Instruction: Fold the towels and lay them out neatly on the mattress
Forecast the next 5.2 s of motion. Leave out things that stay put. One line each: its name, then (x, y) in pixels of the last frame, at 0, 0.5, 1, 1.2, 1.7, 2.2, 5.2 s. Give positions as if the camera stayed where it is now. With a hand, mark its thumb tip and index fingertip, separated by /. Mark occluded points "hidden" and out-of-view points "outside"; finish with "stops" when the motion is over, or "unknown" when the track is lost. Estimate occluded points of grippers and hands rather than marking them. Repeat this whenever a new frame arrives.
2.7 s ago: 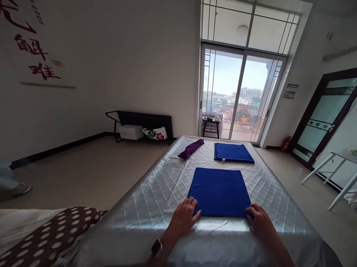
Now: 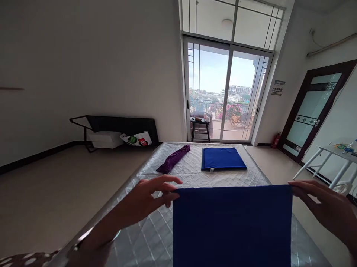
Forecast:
blue towel: (232, 230) (226, 134) (224, 156) stops
purple towel: (173, 159) (173, 159) (173, 159) (173, 159) (174, 157) (180, 177) (191, 205)
left hand: (178, 196)/(181, 187) (204, 125)/(202, 124) (207, 167)/(208, 167) (207, 169)/(209, 168) (168, 168)/(166, 163) (182, 186)/(181, 188) unknown
right hand: (295, 192)/(289, 184) (253, 127)/(253, 126) (245, 165)/(242, 165) (246, 167)/(243, 166) (256, 186)/(254, 187) (226, 218)/(223, 218) (277, 224)/(273, 220)

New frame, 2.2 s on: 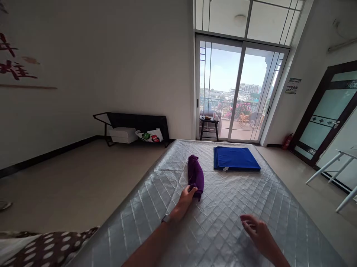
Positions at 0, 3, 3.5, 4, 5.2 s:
purple towel: (196, 175) (208, 207) (209, 225) (207, 218) (212, 213)
right hand: (243, 219)/(239, 219) (300, 232)/(293, 227) (296, 248)/(292, 249) (256, 179)/(254, 180) (245, 182)/(245, 177)

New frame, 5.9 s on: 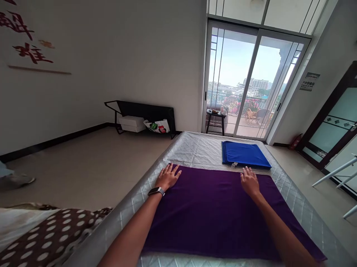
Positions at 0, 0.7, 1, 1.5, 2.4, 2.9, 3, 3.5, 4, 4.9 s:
left hand: (181, 171)/(178, 164) (178, 170)/(176, 164) (178, 170)/(178, 165) (180, 185)/(178, 174) (180, 183)/(179, 174) (179, 185)/(180, 178) (182, 194)/(184, 186) (182, 215)/(184, 198) (180, 216)/(182, 198) (177, 184)/(178, 177)
right hand: (241, 174)/(242, 168) (262, 180)/(265, 174) (265, 180)/(268, 175) (266, 179)/(267, 173) (257, 193)/(260, 184) (272, 194)/(274, 186) (272, 194)/(274, 186) (260, 195)/(260, 184) (226, 218)/(228, 204) (238, 198)/(237, 187)

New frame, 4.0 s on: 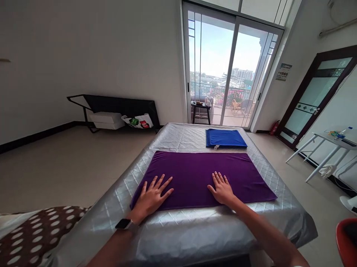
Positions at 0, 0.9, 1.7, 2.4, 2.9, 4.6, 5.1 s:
left hand: (171, 190)/(171, 177) (165, 166)/(166, 162) (167, 158)/(164, 153) unknown
right hand: (209, 186)/(211, 178) (219, 171)/(219, 163) (238, 157)/(238, 154) (230, 158)/(232, 153) (242, 169)/(245, 163) unknown

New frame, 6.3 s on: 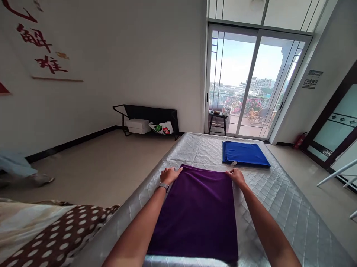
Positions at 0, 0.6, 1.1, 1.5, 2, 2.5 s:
purple towel: (201, 210) (200, 206) (203, 203) (216, 176) (230, 222) (217, 168)
right hand: (226, 171)/(228, 174) (228, 167)/(228, 167) (237, 162)/(235, 163) (275, 155)/(268, 154) (321, 166)/(309, 164) (270, 141)/(267, 135)

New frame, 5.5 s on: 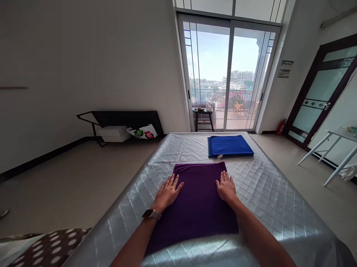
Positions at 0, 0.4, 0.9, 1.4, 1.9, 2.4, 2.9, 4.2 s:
left hand: (182, 185)/(178, 176) (180, 185)/(174, 177) (174, 178)/(174, 174) unknown
right hand: (216, 180)/(221, 172) (216, 170)/(220, 163) stops

